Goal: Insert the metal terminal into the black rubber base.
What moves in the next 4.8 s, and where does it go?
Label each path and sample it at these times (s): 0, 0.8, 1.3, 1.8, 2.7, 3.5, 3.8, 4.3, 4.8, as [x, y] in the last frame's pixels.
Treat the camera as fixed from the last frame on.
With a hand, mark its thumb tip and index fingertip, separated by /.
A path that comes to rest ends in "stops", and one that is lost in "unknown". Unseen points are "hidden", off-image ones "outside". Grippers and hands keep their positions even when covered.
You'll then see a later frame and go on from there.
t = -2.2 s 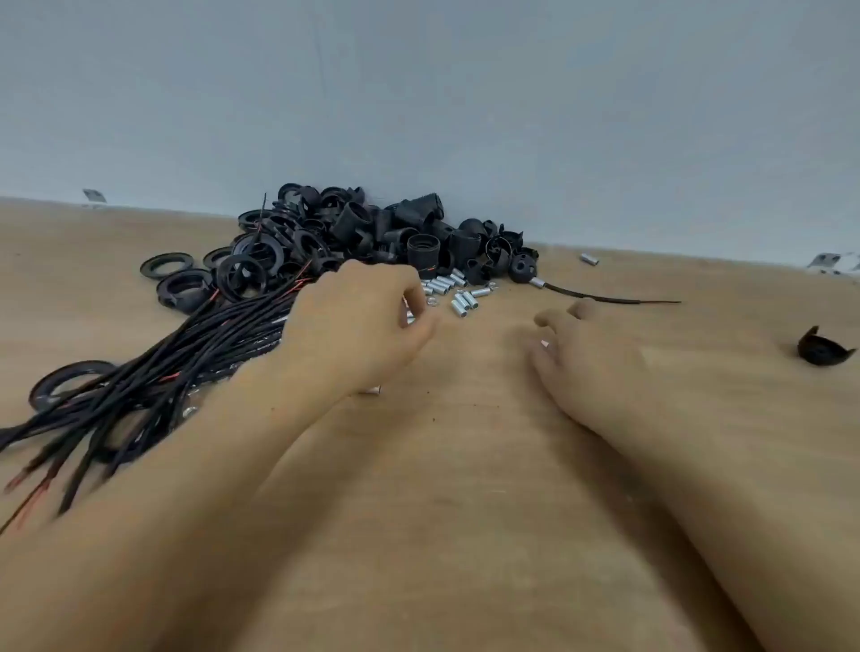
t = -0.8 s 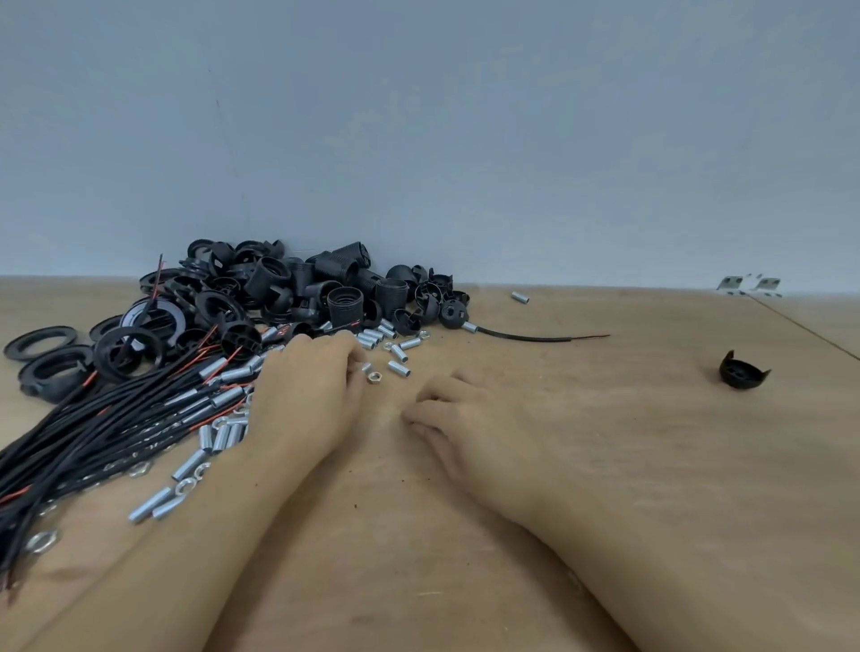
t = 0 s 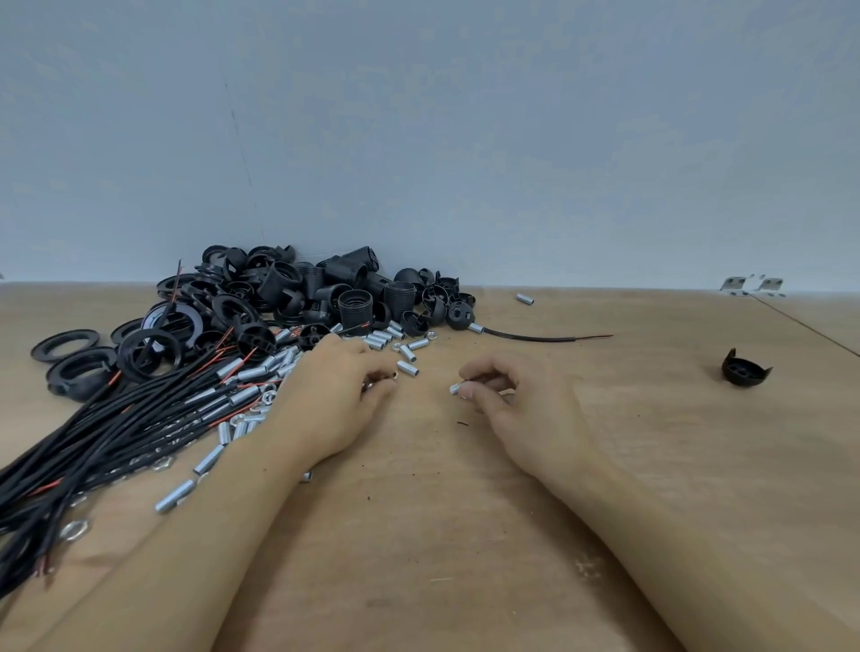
silver threaded metal tube: [458, 389] [455, 380] [505, 346] [490, 353] [460, 367] [461, 367] [462, 366] [465, 371] [460, 373]
small silver hex nut: [392, 376] [451, 418] [495, 450] [479, 420] [450, 366] [455, 365] [455, 364] [460, 371] [460, 373]
left hand: [395, 377]/[399, 374] [451, 400]/[458, 369] [497, 442]/[506, 440] [486, 448]/[489, 452] [442, 366]/[452, 360] [432, 382]/[449, 350] [426, 377]/[440, 336] [413, 395]/[436, 330] [414, 411]/[444, 332]
right hand: [459, 384]/[458, 378] [459, 382]/[459, 378] [511, 351]/[511, 350] [497, 355]/[499, 357] [466, 365]/[463, 357] [468, 359]/[465, 373] [467, 363]/[469, 369] [471, 366]/[473, 375] [467, 370]/[474, 380]

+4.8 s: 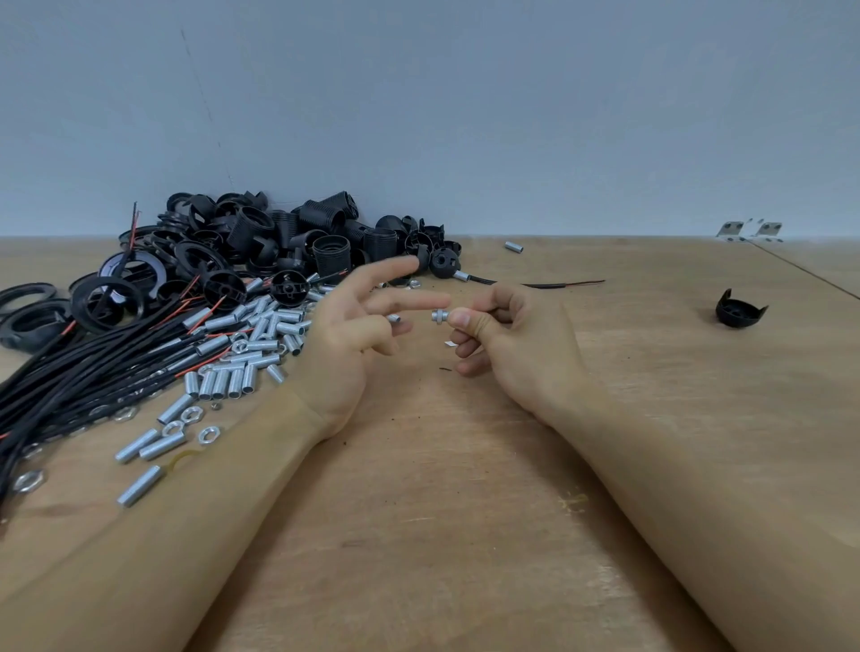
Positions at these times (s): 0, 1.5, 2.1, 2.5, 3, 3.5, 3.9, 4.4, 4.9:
black dome-shaped base cap: [289, 286] hidden [427, 306] stops
left hand: [389, 352]/[423, 271] [340, 280]/[338, 277] [427, 311]/[431, 280] [425, 318]/[427, 280] [424, 320]/[431, 284] [423, 322]/[427, 283] [418, 307]/[434, 294] [425, 319]/[432, 283] [417, 309]/[431, 291]
right hand: [448, 313]/[455, 321] [454, 310]/[455, 304] [459, 304]/[449, 302] [456, 299]/[450, 307] [456, 294]/[457, 322] [448, 304]/[447, 311] [448, 309]/[447, 314] [452, 297]/[446, 308] [454, 305]/[449, 312]

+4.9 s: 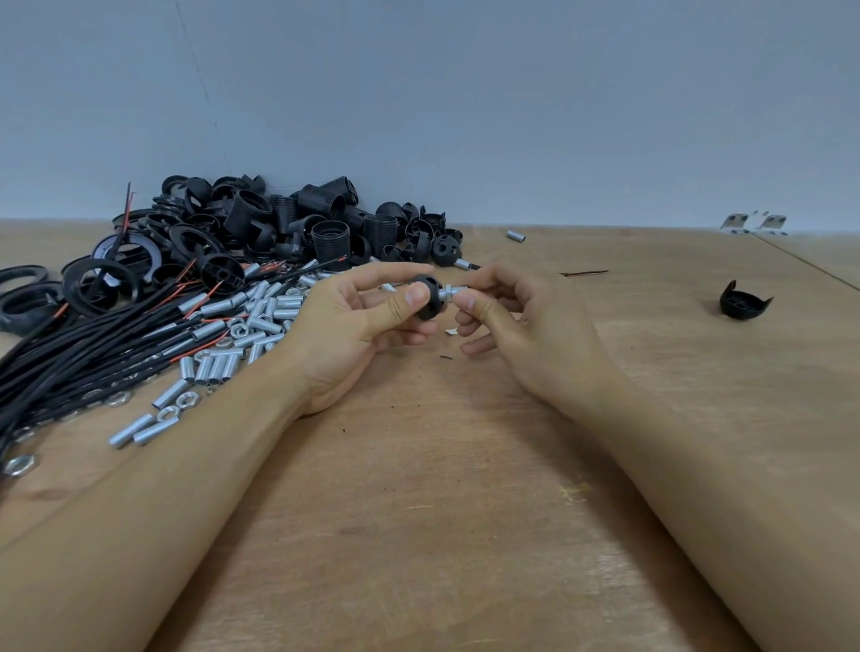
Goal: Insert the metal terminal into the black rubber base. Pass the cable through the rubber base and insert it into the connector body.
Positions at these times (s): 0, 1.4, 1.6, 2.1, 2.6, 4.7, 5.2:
black dome-shaped base cap: [429, 297] [434, 292] [435, 293] [443, 298] [437, 298] [507, 243] [463, 256]
black cable with red and black leads: hidden hidden hidden hidden hidden [343, 234] [317, 215]
left hand: [419, 295]/[433, 277] [435, 311]/[437, 266] [431, 302]/[436, 263] [438, 307]/[447, 273] [436, 303]/[442, 270] [354, 216]/[377, 217] unknown
right hand: [457, 291]/[451, 298] [461, 271]/[464, 329] [473, 251]/[460, 317] [466, 269]/[473, 333] [458, 269]/[465, 322] [528, 241]/[519, 272] [485, 256]/[445, 261]

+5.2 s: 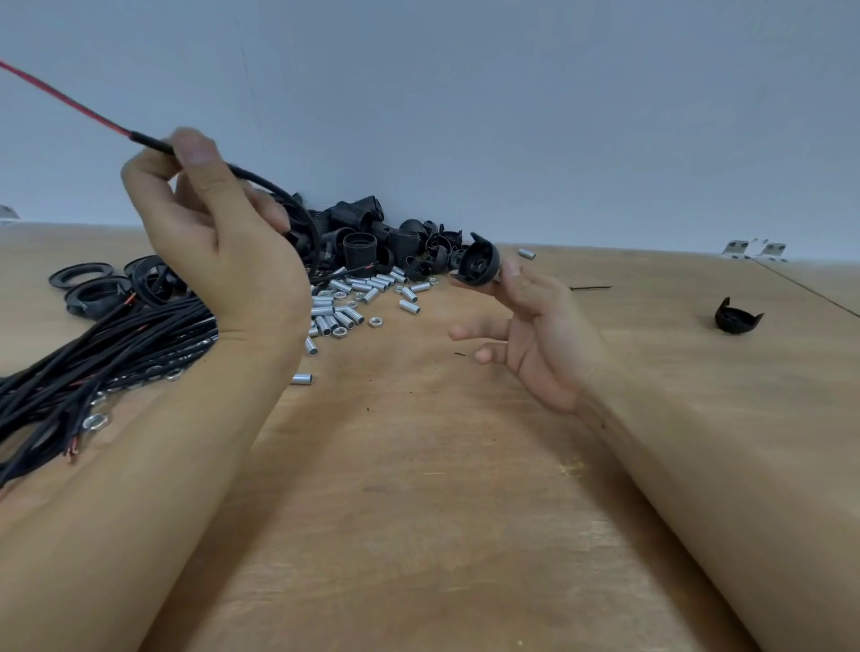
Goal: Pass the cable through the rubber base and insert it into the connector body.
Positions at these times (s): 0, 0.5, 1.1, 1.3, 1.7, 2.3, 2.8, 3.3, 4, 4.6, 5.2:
silver threaded metal tube: hidden hidden [495, 269] [499, 278] [499, 280] [498, 282] [494, 274] [467, 294] [453, 315] [492, 276] [561, 261]
small silver hex nut: hidden hidden hidden hidden hidden hidden [490, 272] [464, 292] [450, 312] [489, 274] [557, 258]
black dome-shaped base cap: [478, 262] [476, 255] [475, 258] [480, 269] [486, 266] [476, 269] [472, 268] [448, 283] [438, 304] [474, 272] [537, 250]
black cable with red and black leads: [359, 221] [338, 202] [329, 269] [291, 254] [278, 259] [322, 294] [298, 243] [326, 261] [350, 258] [416, 257] [491, 261]
right hand: [497, 263]/[462, 266] [488, 257]/[456, 268] [494, 264]/[490, 275] [495, 278]/[500, 278] [498, 288]/[498, 274] [493, 295]/[501, 279] [490, 279]/[494, 277] [463, 304]/[468, 301] [448, 318]/[449, 328] [501, 277]/[493, 281] [556, 242]/[557, 253]

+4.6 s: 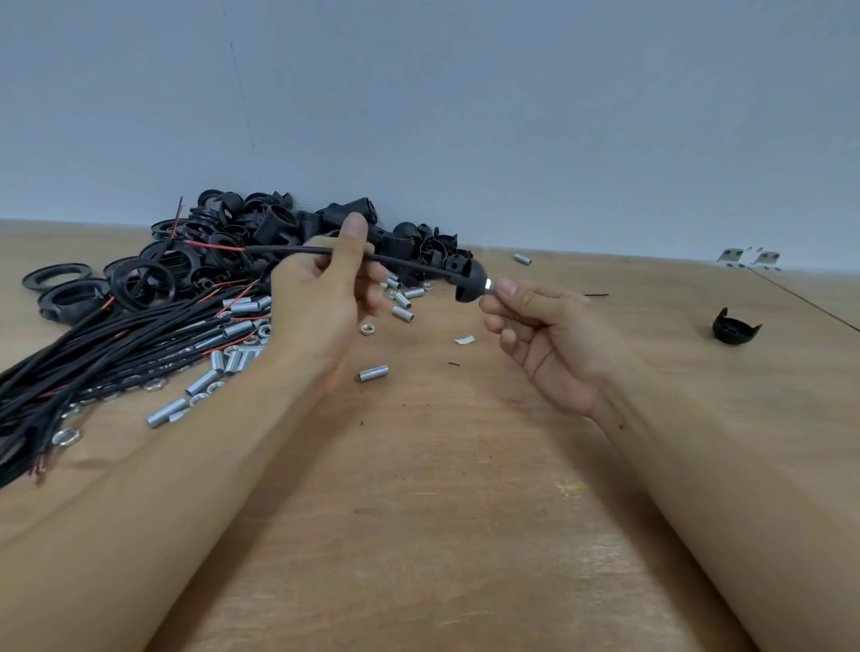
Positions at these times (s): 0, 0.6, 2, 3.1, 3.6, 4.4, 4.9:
silver threaded metal tube: [489, 285] [559, 270] [528, 299] [591, 358] [588, 347] hidden hidden
small silver hex nut: [486, 284] [555, 267] hidden hidden hidden hidden hidden
black dome-shaped base cap: [470, 281] [535, 258] [507, 295] [584, 355] hidden hidden hidden
black cable with red and black leads: [410, 265] [489, 269] [480, 290] [501, 337] [498, 355] [528, 361] [503, 299]
black cylindrical connector body: [352, 252] [352, 252] [352, 252] [352, 252] [352, 252] [400, 281] [394, 309]
left hand: [355, 215]/[374, 256] [448, 274]/[444, 281] [353, 233]/[390, 257] [441, 294]/[442, 304] [409, 290]/[412, 293] [392, 258]/[404, 260] [391, 268]/[395, 316]
right hand: [498, 287]/[490, 291] [555, 250]/[556, 262] [518, 275]/[500, 287] [456, 310]/[442, 304] [459, 299]/[454, 318] [473, 266]/[471, 282] [446, 282]/[450, 301]

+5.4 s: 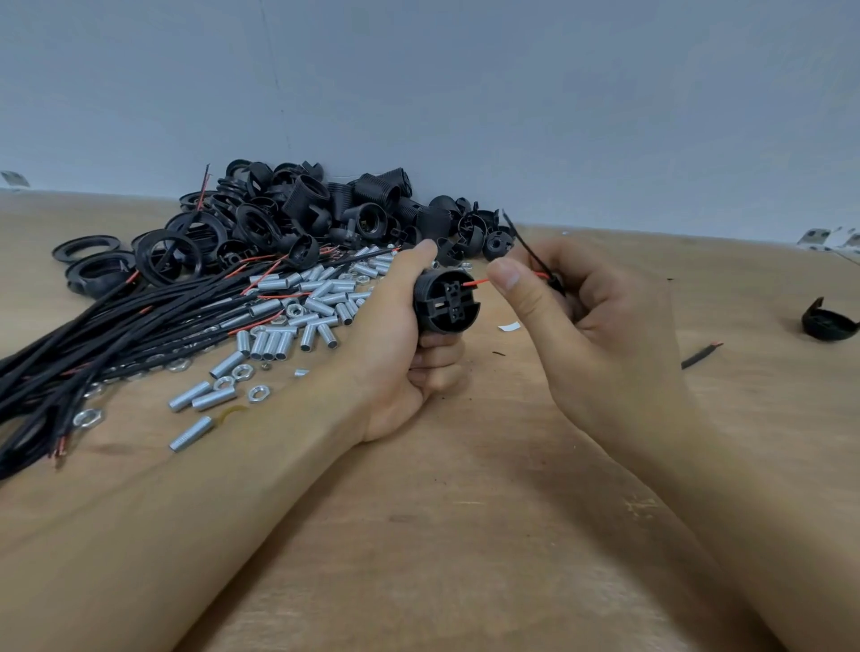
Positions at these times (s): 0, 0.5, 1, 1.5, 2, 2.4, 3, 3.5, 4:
silver threaded metal tube: hidden hidden [664, 382] [656, 386] [654, 384] [684, 405] [706, 413] [723, 419] [729, 426]
small silver hex nut: hidden hidden [660, 381] [652, 385] [650, 382] [669, 391] [696, 405] [719, 416] [725, 423]
black dome-shaped base cap: hidden hidden [652, 378] [648, 380] [641, 378] [672, 390] [687, 394] [700, 398] [704, 404]
black cable with red and black leads: [558, 285] [564, 314] [551, 324] [545, 334] [537, 339] [572, 287] [568, 317] [559, 320] [544, 324]
black cylindrical connector body: [446, 300] [451, 303] [452, 307] [454, 310] [457, 314] [443, 300] [444, 309] [454, 314] [455, 314]
left hand: [440, 243]/[433, 313] [442, 246]/[440, 315] [449, 245]/[457, 319] [448, 252]/[469, 339] [445, 258]/[447, 327] [448, 255]/[451, 301] [461, 262]/[461, 310] [464, 267]/[462, 316] [457, 270]/[458, 316]
right hand: [496, 263]/[502, 295] [485, 270]/[496, 292] [484, 279]/[484, 299] [483, 284]/[487, 301] [475, 289]/[485, 311] [500, 268]/[495, 259] [490, 283]/[479, 287] [496, 316]/[489, 321] [492, 312]/[490, 325]

